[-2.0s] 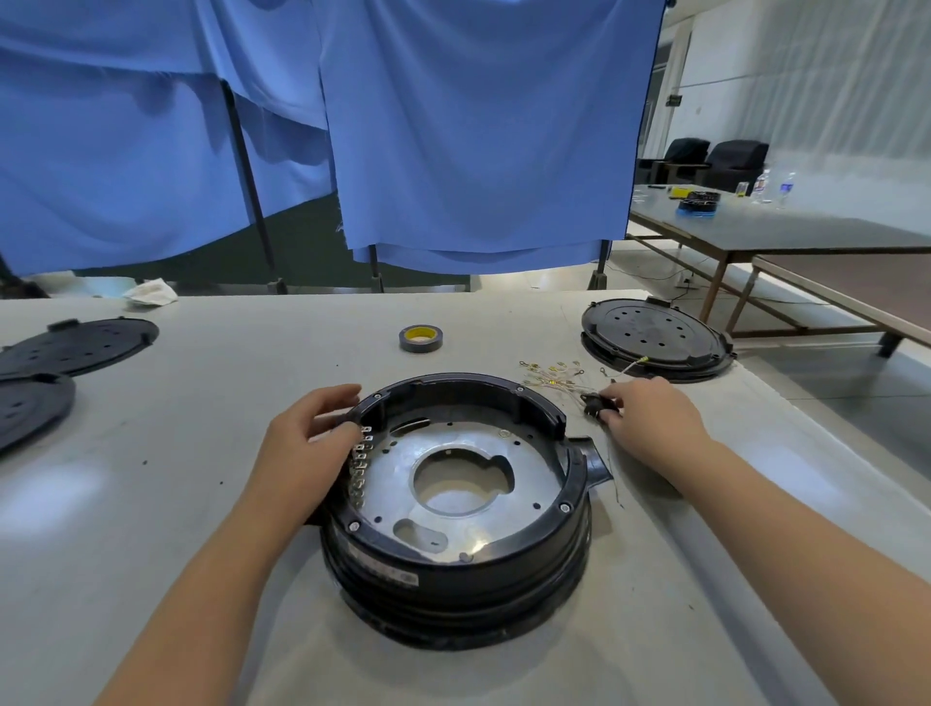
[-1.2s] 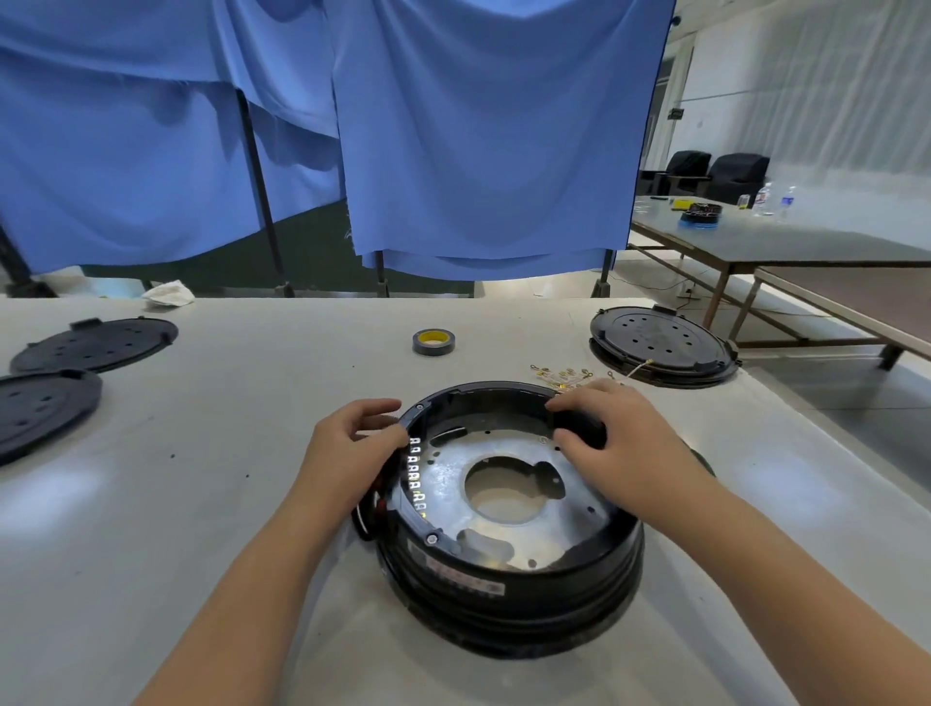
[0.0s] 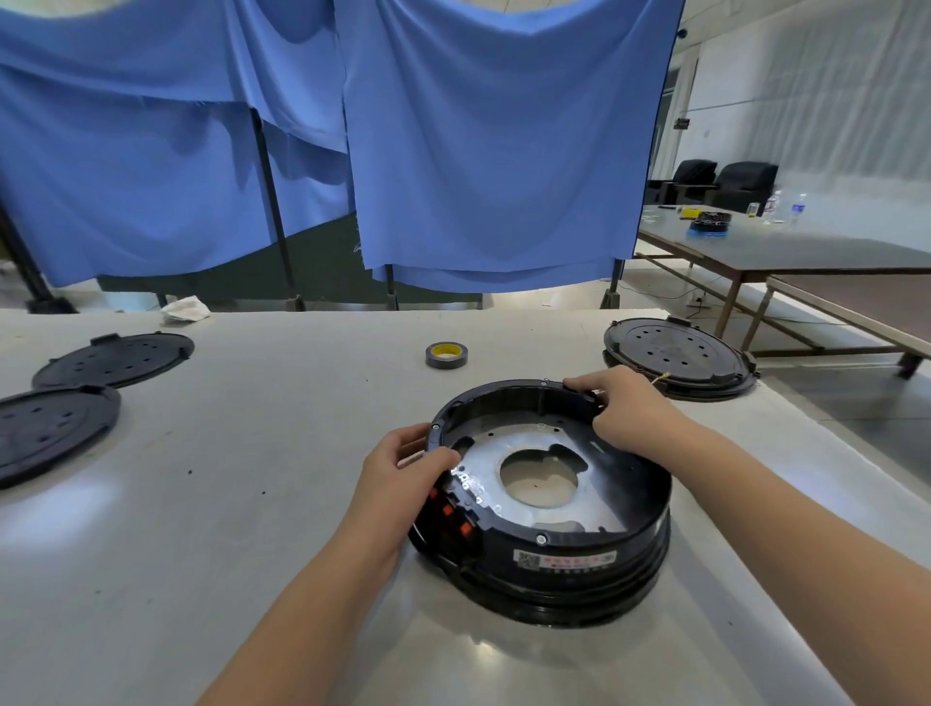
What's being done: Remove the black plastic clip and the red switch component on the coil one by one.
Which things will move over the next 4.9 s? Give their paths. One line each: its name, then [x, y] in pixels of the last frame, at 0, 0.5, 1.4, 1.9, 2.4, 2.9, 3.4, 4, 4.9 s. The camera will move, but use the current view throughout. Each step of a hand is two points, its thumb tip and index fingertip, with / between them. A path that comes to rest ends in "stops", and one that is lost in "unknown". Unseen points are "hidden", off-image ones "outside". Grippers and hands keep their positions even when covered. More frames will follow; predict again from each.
round black coil base with metal plate: [541, 498] [555, 507] [556, 508] [554, 508] [554, 508] [554, 508] [556, 509] [557, 506] [560, 497]
left hand: [455, 453]/[440, 425] [461, 455]/[451, 432] [452, 443]/[487, 421] [451, 446]/[481, 431] [450, 444]/[479, 431] [450, 446]/[468, 432] [438, 488]/[435, 482] [444, 495]/[443, 488] [444, 497]/[443, 488]
right hand: [593, 419]/[558, 381] [465, 426]/[486, 453] [454, 454]/[475, 474] [453, 449]/[464, 476] [448, 455]/[468, 478] [446, 451]/[462, 480] [431, 444]/[464, 480] [432, 451]/[443, 494] [436, 434]/[446, 490]

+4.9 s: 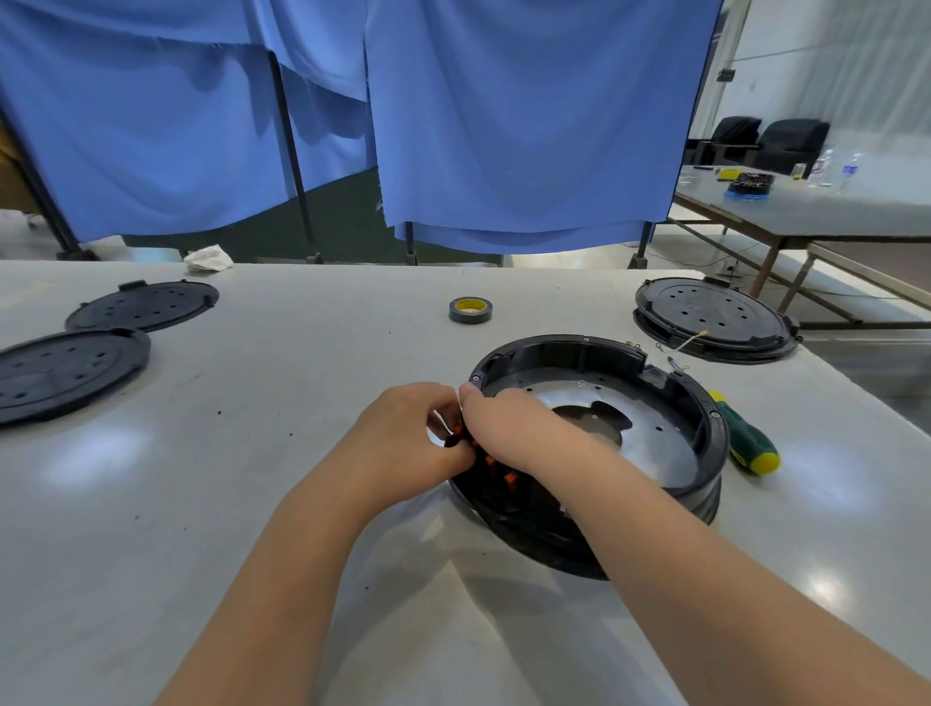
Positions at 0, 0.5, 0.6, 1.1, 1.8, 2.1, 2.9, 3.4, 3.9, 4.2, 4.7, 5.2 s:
red and black switch: [457, 434] [457, 431] [457, 431] [455, 421] [419, 414] [403, 403] hidden hidden [397, 410] stops
left hand: [471, 443]/[470, 434] [473, 441]/[470, 433] [472, 439]/[471, 432] [453, 435]/[449, 434] [409, 411]/[405, 427] [400, 405]/[376, 410] [458, 385]/[464, 394] [481, 392]/[476, 369] [476, 450]/[478, 430] [481, 455]/[485, 433] [480, 452]/[486, 434] [480, 451]/[481, 440]
right hand: [464, 381]/[472, 439] [468, 381]/[476, 446] [468, 381]/[479, 447] [461, 382]/[464, 443] [483, 393]/[478, 424] [481, 394]/[477, 430] [477, 393]/[478, 429] [496, 418]/[491, 440] [500, 422]/[499, 437] [496, 425]/[497, 452] [492, 426]/[496, 459] [475, 382]/[482, 414]

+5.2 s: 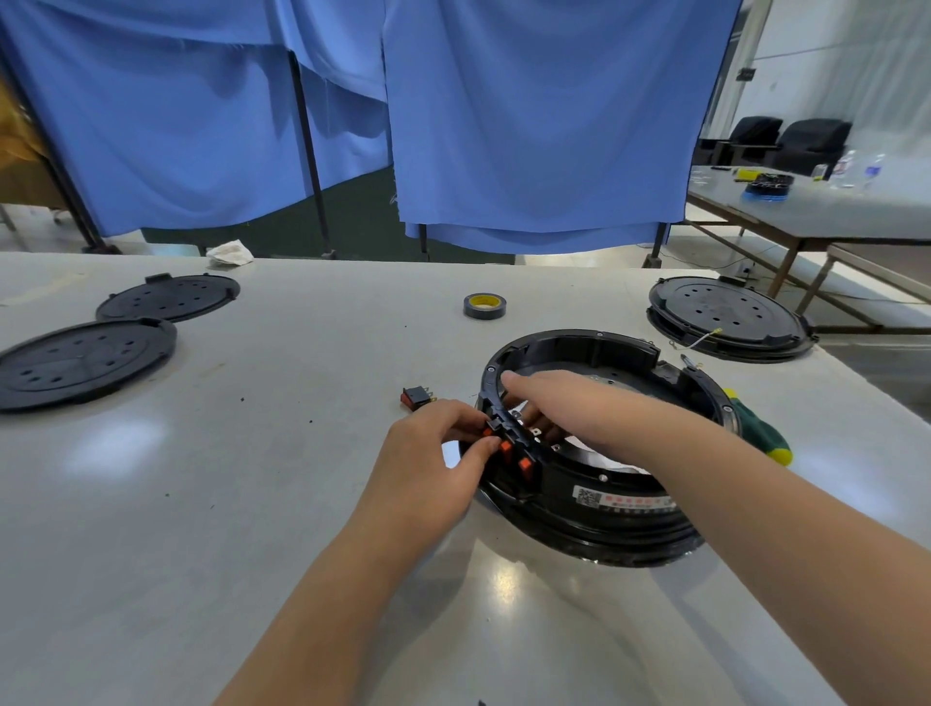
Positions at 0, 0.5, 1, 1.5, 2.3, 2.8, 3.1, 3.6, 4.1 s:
red and black switch: [489, 432] [488, 432] [487, 432] [485, 432] [440, 410] [406, 419] stops
left hand: [495, 439]/[496, 428] [483, 441]/[498, 429] [484, 441]/[498, 426] [491, 442]/[495, 435] [438, 402]/[437, 391] [405, 406]/[394, 400] [465, 418]/[464, 411] [512, 459]/[506, 431] [519, 461]/[517, 429]
right hand: [490, 373]/[496, 405] [500, 390]/[497, 375] [494, 395]/[491, 391] [494, 374]/[506, 413] [504, 385]/[523, 431] [504, 391]/[539, 440] [504, 393]/[544, 439] [530, 438]/[527, 448] [528, 440]/[527, 457]

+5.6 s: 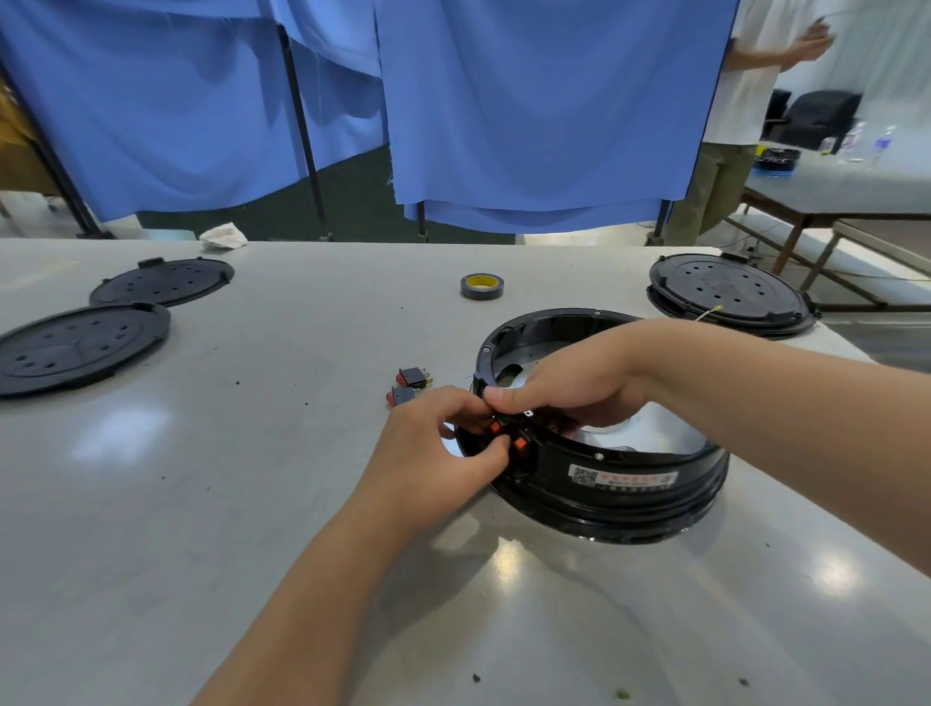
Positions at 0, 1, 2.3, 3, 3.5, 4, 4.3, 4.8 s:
red and black switch: [498, 426] [497, 427] [396, 387] [404, 384] stops
left hand: [506, 440]/[505, 423] [509, 440]/[504, 427] [396, 381]/[386, 387] [471, 397]/[467, 385] [533, 460]/[511, 437] [540, 456]/[516, 435] [541, 457]/[514, 434] [537, 458]/[510, 446]
right hand: [479, 395]/[493, 443] [505, 407]/[513, 432] [509, 396]/[511, 455] [519, 388]/[515, 427] [540, 416]/[579, 448] [529, 417]/[564, 442] [528, 415]/[567, 442] [507, 405]/[532, 450]

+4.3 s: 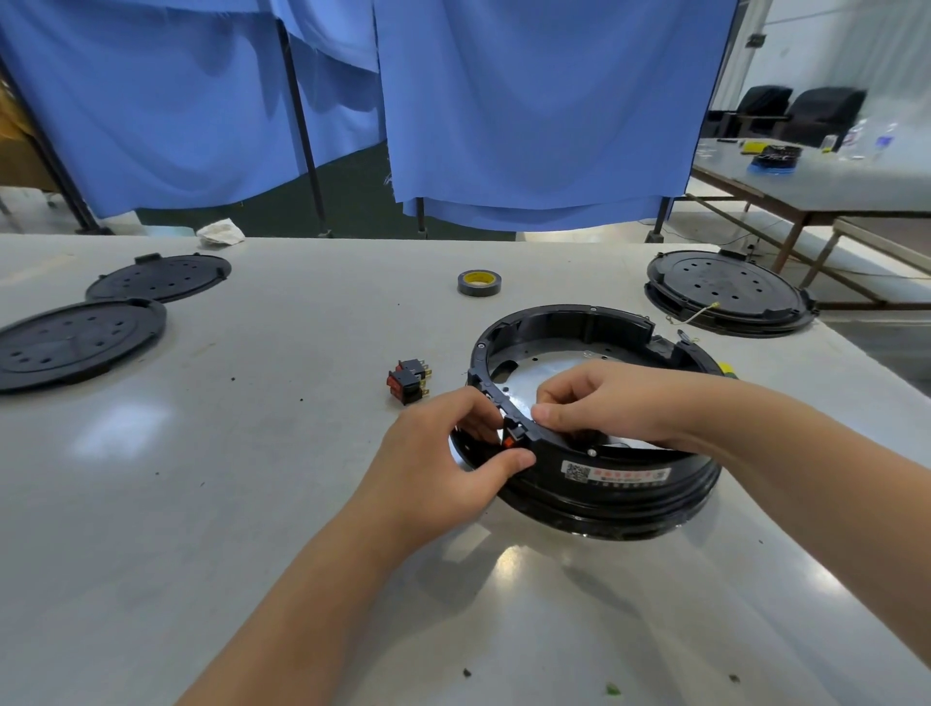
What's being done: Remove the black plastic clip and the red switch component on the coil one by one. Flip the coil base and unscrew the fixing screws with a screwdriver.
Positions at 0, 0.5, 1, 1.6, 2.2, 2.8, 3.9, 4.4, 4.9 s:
round black coil base with metal plate: [592, 421] [592, 422] [592, 422] [592, 421] [589, 421] [593, 417] [606, 416] [599, 406] [588, 366]
red and black switch: [509, 441] [512, 439] [508, 439] [508, 441] [450, 371] [386, 352] [390, 370] stops
left hand: [534, 453]/[507, 430] [530, 454]/[503, 442] [530, 451]/[504, 440] [521, 453]/[506, 446] [455, 386]/[447, 379] [388, 348]/[383, 356] [541, 498]/[529, 379] [560, 490]/[533, 370] [506, 364]/[529, 293]
right hand: [522, 411]/[560, 438] [500, 401]/[526, 446] [508, 418]/[519, 456] [510, 417]/[521, 454] [508, 404]/[547, 450] [501, 402]/[506, 419] [587, 456]/[603, 449] [582, 395]/[622, 419] [655, 287]/[648, 334]

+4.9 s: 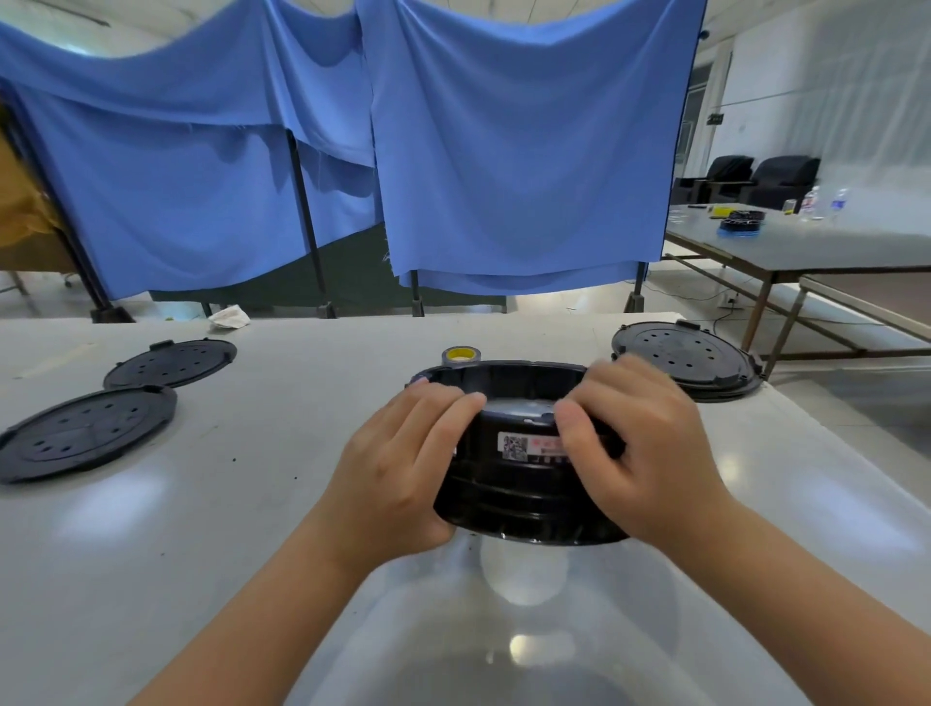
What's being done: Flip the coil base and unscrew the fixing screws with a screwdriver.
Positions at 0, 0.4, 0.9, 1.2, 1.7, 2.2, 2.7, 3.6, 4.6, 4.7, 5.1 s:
round black coil base with metal plate: [524, 451] [508, 378] [511, 387] [515, 414] [536, 463] [540, 489] stops
green and yellow screwdriver: [657, 451] [657, 451] [657, 451] [657, 451] [657, 451] [657, 451] [672, 440] [722, 397] [517, 381] [512, 384] [506, 400]
left hand: [461, 450]/[477, 392] [426, 431]/[411, 362] [410, 385]/[405, 372] [426, 413]/[444, 422] [446, 435]/[451, 434] [442, 465]/[446, 467] [441, 468]/[459, 440] stops
right hand: [564, 392]/[570, 424] [578, 420]/[612, 304] [617, 402]/[658, 323] [639, 411]/[640, 327] [661, 463]/[640, 407] [663, 494]/[645, 419] [679, 448]/[685, 444] [724, 394]/[768, 368] [569, 320]/[576, 291] [564, 324]/[573, 296] [548, 343]/[556, 310]

